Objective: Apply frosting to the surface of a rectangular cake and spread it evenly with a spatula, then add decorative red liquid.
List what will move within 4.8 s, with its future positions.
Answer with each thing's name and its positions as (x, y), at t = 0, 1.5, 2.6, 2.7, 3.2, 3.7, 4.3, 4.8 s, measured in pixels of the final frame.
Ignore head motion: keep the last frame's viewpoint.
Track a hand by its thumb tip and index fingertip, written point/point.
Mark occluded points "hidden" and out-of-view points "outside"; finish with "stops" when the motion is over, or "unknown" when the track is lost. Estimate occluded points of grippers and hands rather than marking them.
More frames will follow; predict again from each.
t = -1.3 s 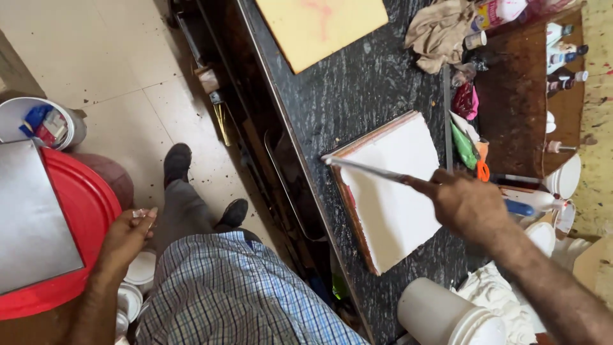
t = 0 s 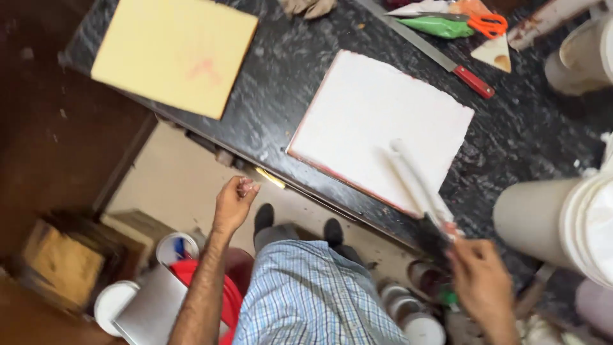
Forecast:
blue-handled frosting spatula: (439, 213) (485, 212) (427, 235) (441, 217) (546, 158) (361, 70) (422, 145) (380, 148)
left hand: (256, 186)/(248, 183) (243, 168)/(255, 123) (240, 156)/(251, 116) (246, 141)/(251, 121) (247, 142)/(251, 124) (248, 137)/(251, 121) (246, 131)/(249, 112) (247, 132)/(249, 114)
right hand: (451, 255)/(453, 237) (468, 244)/(484, 226) (414, 252)/(417, 237) (433, 227)/(428, 213) (568, 173)/(556, 159) (380, 98)/(375, 78) (402, 171)/(416, 151) (369, 184)/(373, 169)

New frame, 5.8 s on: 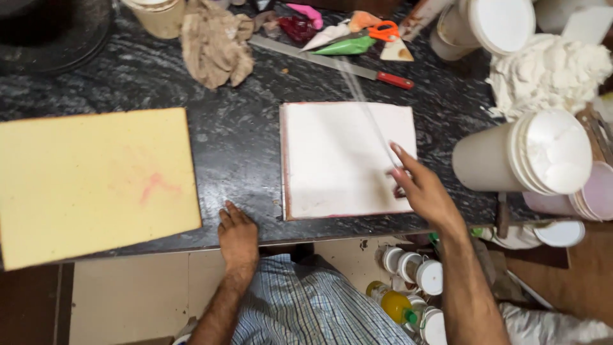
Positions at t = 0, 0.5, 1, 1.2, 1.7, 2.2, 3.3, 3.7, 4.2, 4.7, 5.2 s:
blue-handled frosting spatula: (383, 139) (432, 182) (423, 175) (398, 228) (414, 251) (371, 244) (431, 184) (432, 245) (437, 149) (415, 113) (345, 115)
left hand: (241, 224)/(233, 208) (244, 237)/(237, 206) (246, 245)/(237, 205) (239, 230)/(236, 203) (249, 218)/(246, 198) (239, 218)/(234, 200) (248, 239)/(239, 199) (248, 249)/(235, 202) (242, 223)/(238, 201) (253, 219)/(250, 216) (253, 219)/(247, 213)
right hand: (393, 170)/(391, 144) (437, 208)/(437, 192) (437, 196)/(433, 185) (418, 249)/(408, 233) (414, 283)/(416, 266) (373, 278)/(367, 257) (444, 209)/(439, 200) (436, 269)/(432, 252) (441, 160)/(433, 157) (437, 118)/(419, 111) (366, 117)/(368, 112)

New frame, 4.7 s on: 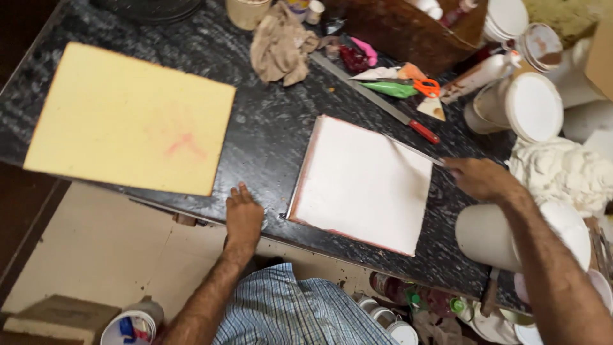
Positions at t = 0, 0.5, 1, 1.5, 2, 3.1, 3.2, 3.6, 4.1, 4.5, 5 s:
blue-handled frosting spatula: (437, 162) (355, 141) (352, 224) (373, 171) (385, 165) (330, 212) (318, 224) (383, 225) (572, 299) (466, 283) (475, 334)
left hand: (249, 208)/(247, 204) (249, 207)/(245, 200) (243, 204)/(240, 189) (240, 200)/(240, 184) (240, 199)/(239, 183) (257, 201)/(254, 192) (258, 200)/(253, 190) (257, 201)/(252, 192) (257, 199)/(255, 187) (258, 199)/(255, 191) (265, 204)/(264, 196)
right hand: (457, 173)/(442, 162) (391, 146)/(394, 143) (373, 241)/(356, 224) (381, 181)/(375, 176) (390, 178)/(381, 170) (384, 185)/(368, 185) (384, 193)/(355, 195) (423, 205)/(393, 198) (526, 314)/(515, 291) (407, 284)/(409, 267) (402, 330)/(414, 315)

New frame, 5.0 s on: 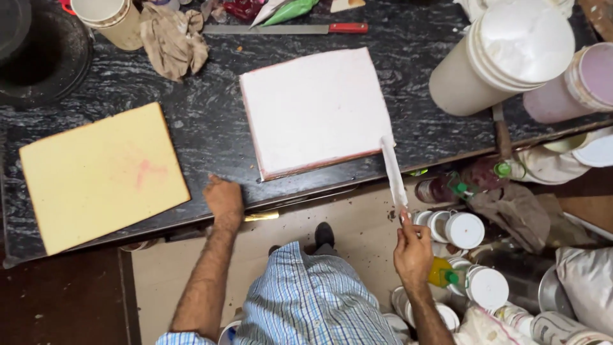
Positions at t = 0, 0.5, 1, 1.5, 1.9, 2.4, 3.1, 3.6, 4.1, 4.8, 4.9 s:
blue-handled frosting spatula: (399, 196) (304, 161) hidden hidden hidden hidden hidden (463, 20) stops
yellow rectangular sponge cake layer: (103, 175) (103, 175) (103, 175) (103, 175) (96, 186) (100, 194) (112, 202) (147, 218) (239, 163) (352, 112) (352, 108)
left hand: (228, 192)/(225, 186) (237, 194)/(234, 186) (218, 190)/(215, 187) (231, 208)/(219, 193) (38, 215)/(0, 213) (36, 217)/(31, 219) (59, 227)/(75, 216) (103, 247)/(118, 232) (165, 192)/(179, 171) (287, 131)/(276, 99) (286, 130)/(277, 99)
right hand: (395, 231)/(399, 212) (326, 189)/(323, 172) unknown

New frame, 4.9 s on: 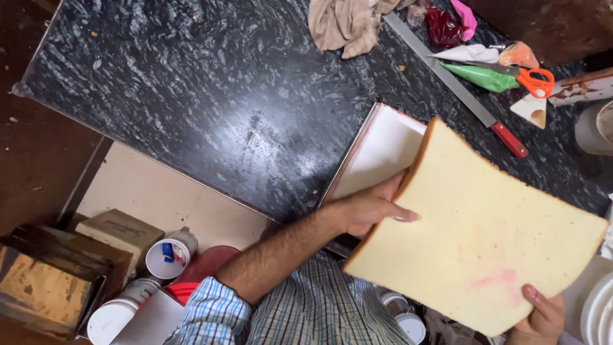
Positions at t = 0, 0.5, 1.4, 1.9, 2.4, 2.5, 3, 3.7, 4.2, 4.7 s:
yellow rectangular sponge cake layer: (476, 233) (451, 208) (429, 194) (423, 186) (419, 180) (417, 181) (421, 176) (426, 202) (425, 199) (431, 195)
left hand: (413, 218)/(422, 170) (385, 185)/(391, 161) (372, 174)/(356, 149) (346, 181)/(341, 151) (359, 193)/(349, 153) (362, 192)/(351, 151) (339, 176)/(345, 143) (385, 200)/(374, 153) (482, 215)/(492, 180) (474, 213)/(481, 171)
right hand: (524, 289)/(535, 260) (507, 259)/(522, 230) (486, 227)/(508, 208) (400, 191)/(429, 156) (374, 179)/(407, 146) (373, 169)/(406, 137) (350, 240)/(362, 186) (441, 214)/(478, 193) (500, 240)/(514, 226) (469, 254)/(477, 243)

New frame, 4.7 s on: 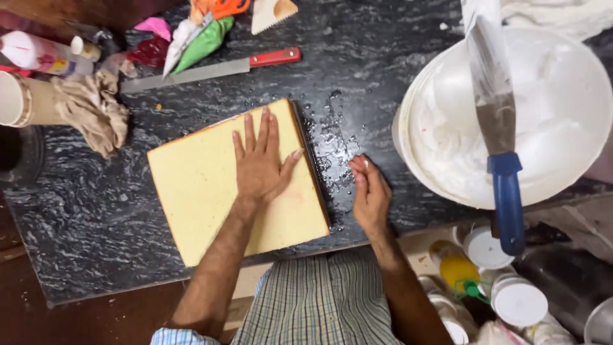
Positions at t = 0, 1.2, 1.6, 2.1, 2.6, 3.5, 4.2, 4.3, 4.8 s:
yellow rectangular sponge cake layer: (239, 182) (240, 204) (228, 201) (233, 202) (238, 197) (231, 189) (230, 192) (230, 189) (233, 182)
left hand: (302, 150)/(270, 113) (156, 206)/(164, 179) (165, 243)/(173, 211) (193, 219)/(168, 199) (233, 182)/(204, 149) (296, 163)/(272, 123) (285, 154)/(263, 122) (284, 155)/(263, 125) (305, 194)/(292, 159)
right hand: (363, 174)/(363, 156) (293, 155)/(301, 109) (288, 204)/(303, 155) (278, 186)/(299, 136) (252, 187)/(262, 137) (339, 165)/(335, 152) (332, 168)/(333, 151) (326, 170)/(328, 152) (316, 177)/(312, 155)

